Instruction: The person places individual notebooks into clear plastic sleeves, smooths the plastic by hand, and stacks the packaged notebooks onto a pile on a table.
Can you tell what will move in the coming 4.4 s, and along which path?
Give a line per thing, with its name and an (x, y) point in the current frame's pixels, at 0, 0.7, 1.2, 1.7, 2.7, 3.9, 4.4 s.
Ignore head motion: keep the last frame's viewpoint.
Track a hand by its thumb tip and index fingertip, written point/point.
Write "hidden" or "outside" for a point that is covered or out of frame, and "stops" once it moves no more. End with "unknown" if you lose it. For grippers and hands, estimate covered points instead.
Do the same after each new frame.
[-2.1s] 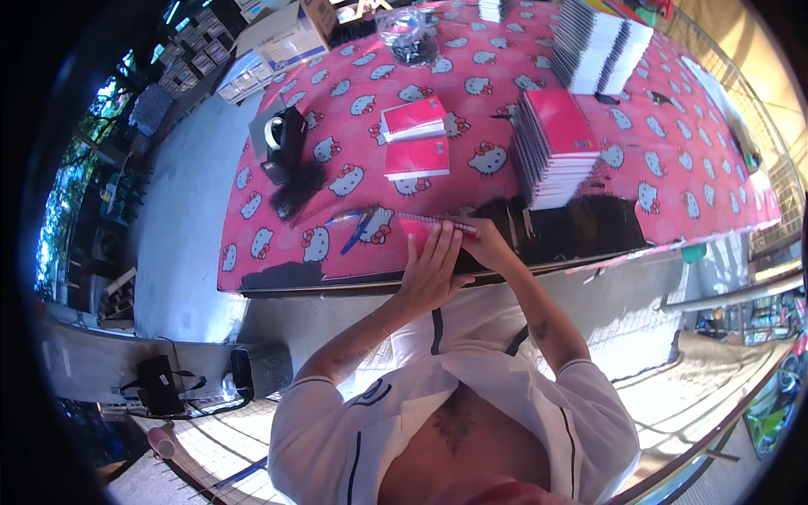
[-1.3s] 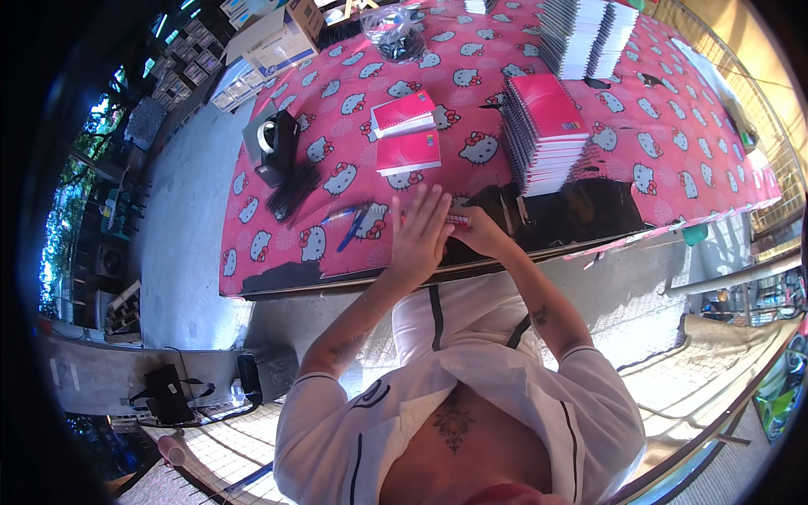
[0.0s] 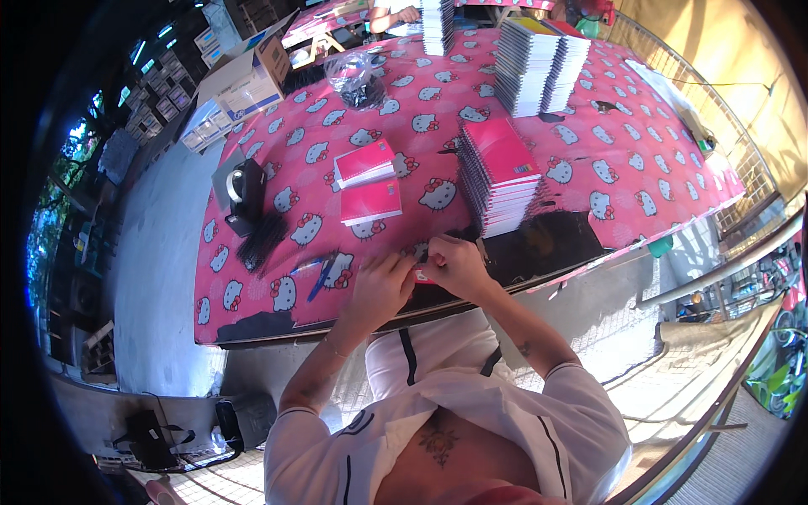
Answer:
pink spiral notebook: (419, 273) (511, 146) (499, 151) stops
pink spiral notebook: (370, 201) (370, 201) (370, 201) (418, 256) (409, 255) (410, 266) (413, 269)
left hand: (413, 274)/(410, 261) (488, 106)/(482, 91) (460, 179)/(447, 151) (391, 250)/(398, 235) (373, 254)/(370, 246) (376, 255)/(377, 241) (385, 262)/(383, 252)
right hand: (426, 262)/(433, 255) (522, 142)/(522, 119) (546, 133)/(545, 116) (418, 254)/(417, 224) (420, 256)/(413, 243) (421, 265)/(412, 250) (424, 267)/(414, 251)

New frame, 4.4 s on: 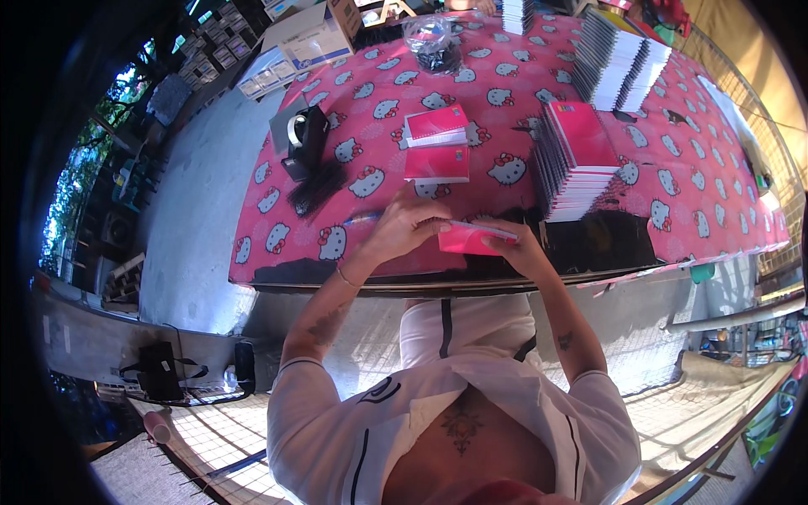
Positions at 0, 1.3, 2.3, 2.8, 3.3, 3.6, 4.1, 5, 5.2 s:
pink spiral notebook: (476, 239) (469, 233) (475, 235) (483, 241) (566, 120) (585, 131) stops
pink spiral notebook: (437, 163) (437, 163) (437, 163) (437, 163) (437, 163) (437, 163) (436, 164) (469, 228) (469, 227)
left hand: (446, 227)/(445, 217) (478, 256)/(455, 207) (492, 251)/(483, 217) (483, 240)/(483, 223) (519, 136)/(538, 125) (553, 134)/(572, 130) (428, 193)/(438, 178) (427, 224)/(425, 213) (428, 226)/(427, 214)
right hand: (484, 240)/(476, 222) (473, 243)/(466, 225) (472, 244)/(470, 228) (503, 239)/(501, 234) (606, 177)/(641, 153) (595, 169)/(612, 142) (498, 242)/(500, 214) (486, 233)/(479, 220) (485, 232)/(478, 219)

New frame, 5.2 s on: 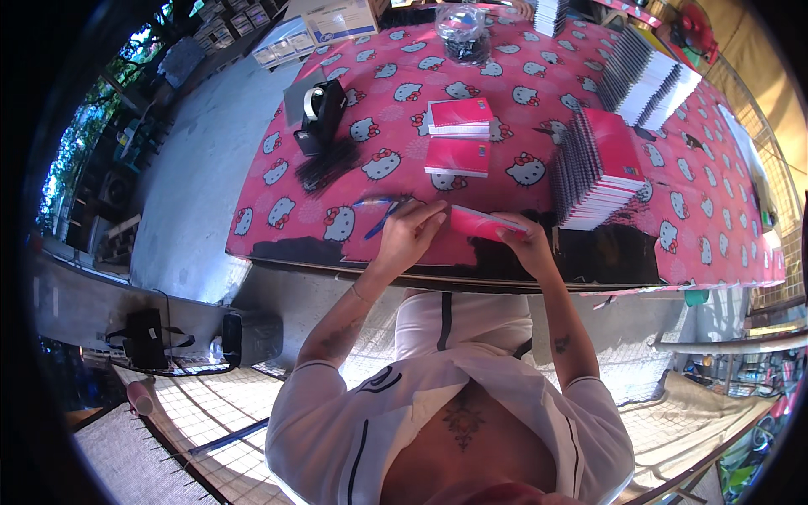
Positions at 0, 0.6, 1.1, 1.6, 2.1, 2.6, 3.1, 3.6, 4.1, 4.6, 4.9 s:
pink spiral notebook: (486, 225) (487, 226) (494, 226) (493, 236) (490, 239) (491, 237) (481, 236) (500, 243) (499, 243) (580, 113) (624, 126)
left hand: (442, 217)/(442, 206) (446, 215)/(449, 203) (478, 217)/(459, 168) (493, 233)/(474, 182) (490, 244)/(488, 201) (504, 258)/(489, 205) (504, 278)/(500, 233) (501, 244)/(501, 232) (499, 247)/(503, 232) (574, 143)/(581, 118) (625, 106)/(630, 89)
right hand: (498, 231)/(492, 217) (496, 232)/(491, 218) (501, 227)/(497, 211) (494, 236)/(491, 218) (493, 239)/(487, 221) (491, 244)/(487, 223) (491, 244)/(486, 222) (517, 243)/(514, 230) (516, 244)/(519, 240) (624, 202)/(645, 167) (644, 136)/(646, 108)

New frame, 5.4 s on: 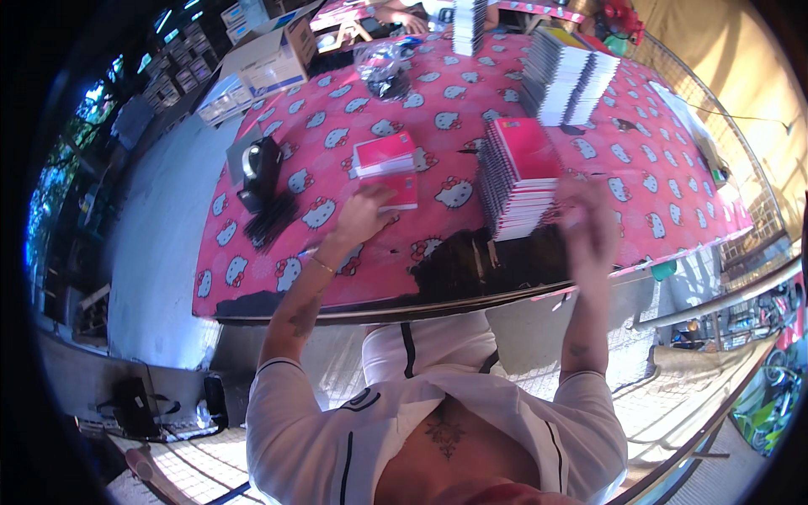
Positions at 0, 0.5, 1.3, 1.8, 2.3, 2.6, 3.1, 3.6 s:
pink spiral notebook: (393, 192) (432, 249) (427, 251) (427, 251) (425, 256) (428, 261) stops
left hand: (392, 207)/(395, 194) (363, 225)/(361, 218) (383, 249)/(381, 241) (384, 243)/(384, 228) (404, 251)/(398, 218) (422, 261)/(399, 218) (427, 264)/(400, 220) (435, 290)/(418, 247)
right hand: (553, 214)/(562, 177) (444, 254)/(453, 227) (441, 253)/(434, 241) (439, 256)/(433, 243) (439, 259)/(433, 246) (437, 259)/(431, 244) (430, 267)/(423, 250) (434, 268)/(427, 252)

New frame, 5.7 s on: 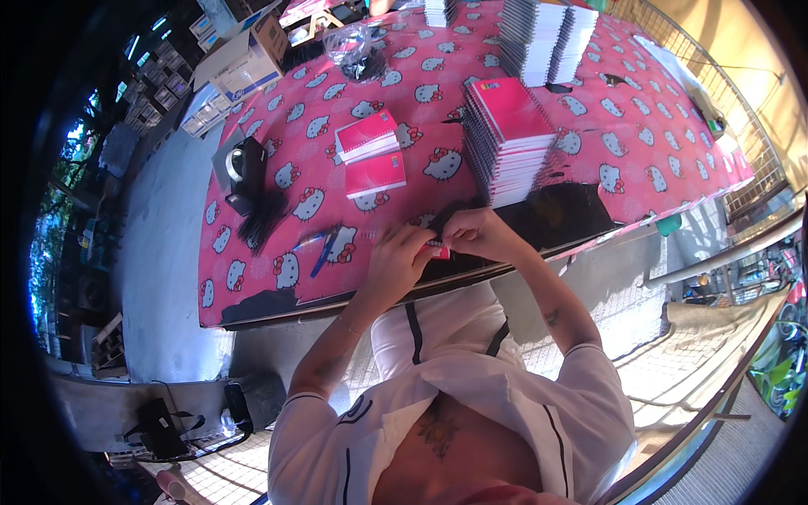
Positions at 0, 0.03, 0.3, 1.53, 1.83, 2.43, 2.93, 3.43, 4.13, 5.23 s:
pink spiral notebook: (432, 250) (433, 250) (437, 229) (511, 107) stops
pink spiral notebook: (375, 174) (375, 174) (375, 174) (427, 225) (418, 233) (430, 229) (426, 234) (429, 233) (416, 238) (420, 240)
left hand: (433, 251)/(430, 237) (433, 252)/(430, 238) (421, 235)/(429, 218) (407, 227)/(411, 204) (366, 224)/(345, 202) (333, 222)/(332, 221) (376, 243)/(373, 227) (377, 231)/(375, 221) (383, 237)/(383, 219) (422, 268)/(391, 231)
right hand: (449, 243)/(449, 238) (448, 244)/(449, 239) (456, 226)/(464, 209) (429, 231)/(434, 192) (429, 235)/(426, 217) (439, 233)/(431, 220) (434, 237)/(426, 223) (436, 234)/(427, 220) (429, 238)/(419, 223) (430, 238)/(420, 222)

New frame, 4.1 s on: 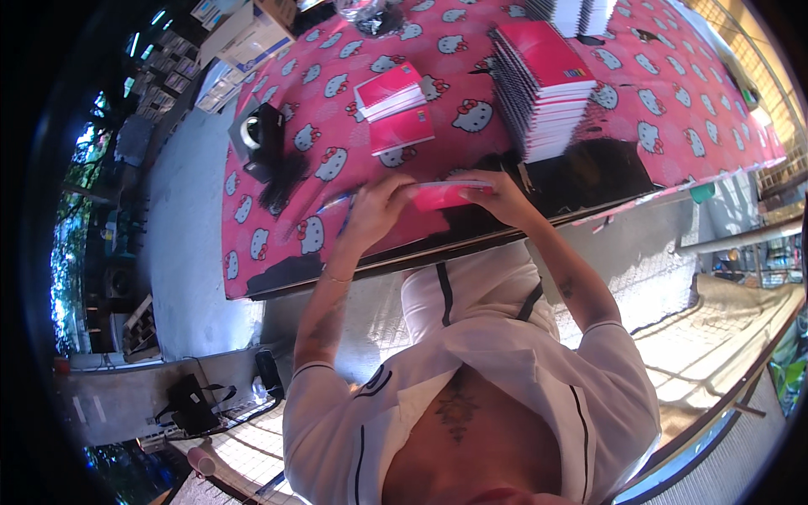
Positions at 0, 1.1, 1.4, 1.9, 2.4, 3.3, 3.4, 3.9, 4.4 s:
pink spiral notebook: (447, 194) (450, 196) (450, 195) (451, 198) (445, 196) (469, 165) (505, 127) (550, 52) (552, 52)
left hand: (412, 194)/(411, 175) (454, 227)/(419, 188) (459, 200)/(421, 159) (479, 223)/(448, 177) (483, 227)/(461, 187) (465, 173)/(454, 154) (499, 116)/(498, 83) (505, 11)/outside (409, 164)/(412, 138)
right hand: (461, 194)/(450, 179) (462, 194)/(451, 177) (459, 196)/(448, 178) (456, 206)/(446, 188) (460, 203)/(452, 184) (488, 184)/(494, 130) (514, 161)/(527, 86) (570, 51)/(578, 21) (469, 180)/(466, 143)

